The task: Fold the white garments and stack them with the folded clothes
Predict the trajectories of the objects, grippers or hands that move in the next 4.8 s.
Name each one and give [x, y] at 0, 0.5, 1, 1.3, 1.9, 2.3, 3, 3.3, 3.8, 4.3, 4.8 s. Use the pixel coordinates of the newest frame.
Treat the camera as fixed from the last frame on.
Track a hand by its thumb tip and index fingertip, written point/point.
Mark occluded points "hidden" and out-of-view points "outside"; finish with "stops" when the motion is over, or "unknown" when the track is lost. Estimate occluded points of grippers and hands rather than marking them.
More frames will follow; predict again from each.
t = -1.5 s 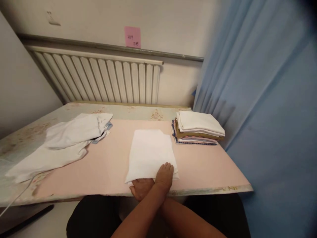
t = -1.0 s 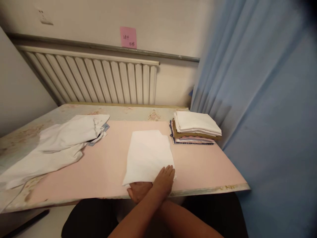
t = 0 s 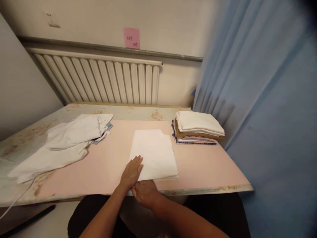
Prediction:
left hand: [142, 165]/[142, 158] [143, 167]/[143, 158] [143, 166]/[143, 158] [143, 166]/[143, 158] [144, 167]/[144, 158] [143, 167]/[144, 158] [148, 151]/[145, 145] [147, 143]/[144, 137] [145, 146]/[143, 140] [145, 158]/[143, 151] [144, 161]/[143, 153]
right hand: [132, 189]/[133, 183] [151, 202]/[145, 191] [173, 174]/[165, 168] [173, 175]/[166, 172] [154, 170]/[152, 163] [159, 156]/[159, 149] [156, 157]/[155, 150] stops

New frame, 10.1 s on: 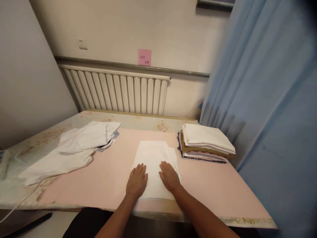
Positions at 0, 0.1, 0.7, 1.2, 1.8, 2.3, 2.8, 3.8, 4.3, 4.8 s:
left hand: [146, 174]/[146, 166] [146, 174]/[146, 166] [147, 174]/[147, 165] [153, 170]/[151, 161] [156, 167]/[154, 159] unknown

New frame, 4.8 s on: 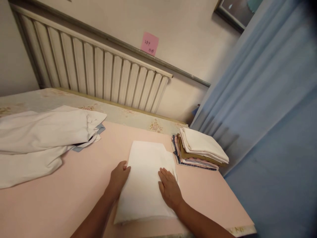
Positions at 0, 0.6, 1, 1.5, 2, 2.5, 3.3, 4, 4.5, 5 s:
left hand: [129, 168]/[129, 165] [130, 169]/[128, 173] [134, 172]/[133, 175] [137, 183]/[139, 180] [136, 172]/[138, 173] [134, 174]/[136, 173] stops

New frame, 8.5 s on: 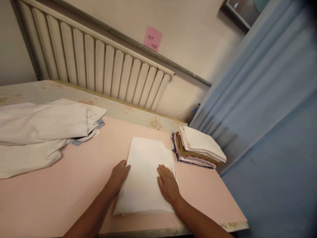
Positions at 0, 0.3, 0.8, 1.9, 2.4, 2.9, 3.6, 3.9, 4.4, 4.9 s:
left hand: [129, 166]/[129, 168] [130, 166]/[130, 168] [129, 166]/[130, 168] [129, 166]/[130, 167] [132, 172]/[131, 166] [128, 175]/[127, 168] [124, 202]/[124, 188] [130, 186]/[127, 176] [151, 186]/[152, 173] [150, 185]/[152, 172]
right hand: [161, 177]/[157, 168] [161, 177]/[157, 168] [161, 177]/[157, 168] [161, 178]/[157, 168] [161, 178]/[157, 169] [161, 178]/[157, 169] [161, 178]/[158, 170] [161, 178]/[158, 170] [162, 177]/[159, 169] [149, 170]/[147, 162]

